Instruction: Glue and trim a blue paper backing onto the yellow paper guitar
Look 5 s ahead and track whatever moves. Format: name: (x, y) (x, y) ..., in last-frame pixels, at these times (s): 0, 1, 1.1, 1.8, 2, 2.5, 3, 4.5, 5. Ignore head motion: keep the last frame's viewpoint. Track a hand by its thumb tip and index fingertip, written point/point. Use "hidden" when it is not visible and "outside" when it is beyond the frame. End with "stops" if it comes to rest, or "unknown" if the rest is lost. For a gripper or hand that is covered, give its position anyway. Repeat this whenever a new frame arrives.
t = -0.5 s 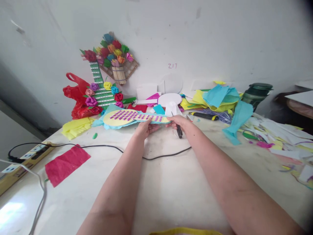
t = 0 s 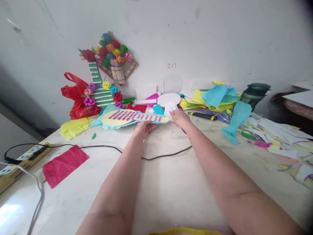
black-handled scissors: (179, 120) (169, 120) (169, 119) (165, 113) (165, 116) (166, 122) (165, 115) (154, 118) (153, 121)
left hand: (151, 122)/(152, 119) (150, 122)/(150, 120) (151, 123)/(151, 119) (150, 123)/(151, 119) (150, 123)/(148, 119) (147, 123)/(144, 120) (147, 123)/(145, 118) (141, 117)/(143, 116) (140, 117)/(142, 114)
right hand: (169, 112)/(171, 116) (166, 108)/(162, 110) (164, 111)/(162, 114) (164, 116)/(166, 120) (165, 117)/(164, 121) (166, 123)/(161, 124) (165, 117)/(167, 121) (157, 120)/(156, 120) (153, 123)/(152, 121)

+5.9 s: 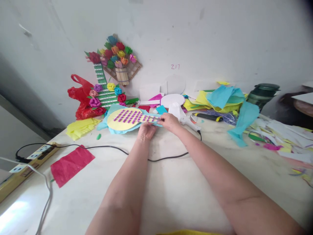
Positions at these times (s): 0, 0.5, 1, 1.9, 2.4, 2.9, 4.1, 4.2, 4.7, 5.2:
left hand: (152, 124)/(152, 114) (157, 123)/(155, 114) (158, 124)/(156, 114) (157, 124)/(155, 115) (153, 118)/(154, 115) (154, 123)/(154, 116) (157, 124)/(156, 116) stops

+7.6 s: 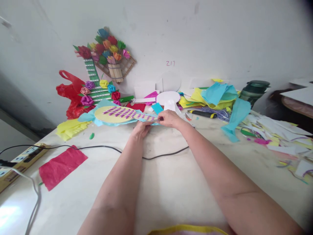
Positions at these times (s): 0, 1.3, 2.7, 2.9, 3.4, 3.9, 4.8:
yellow paper guitar with blue backing: (125, 114) (125, 114) (124, 120) stops
left hand: (153, 122)/(151, 117) (155, 122)/(152, 116) (148, 120)/(145, 115) stops
right hand: (159, 122)/(159, 121) (159, 121)/(157, 121) (167, 123)/(168, 124) (165, 123)/(168, 124) (164, 124)/(169, 126) (163, 124)/(167, 125) (162, 123)/(166, 124)

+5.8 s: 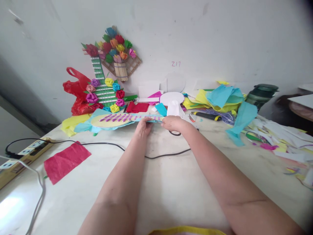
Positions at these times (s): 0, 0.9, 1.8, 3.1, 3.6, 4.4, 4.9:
black-handled scissors: (174, 132) (175, 130) (175, 130) (179, 128) stops
right hand: (161, 125)/(165, 127) (163, 124)/(157, 121) (164, 124)/(157, 122) (166, 123)/(160, 120) stops

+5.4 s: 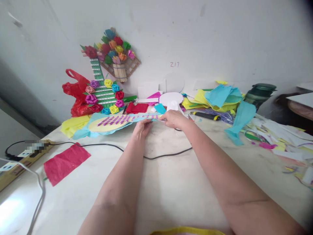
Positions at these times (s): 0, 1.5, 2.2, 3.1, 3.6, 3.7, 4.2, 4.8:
black-handled scissors: (178, 129) (184, 126) (183, 127) (182, 127) (181, 128) stops

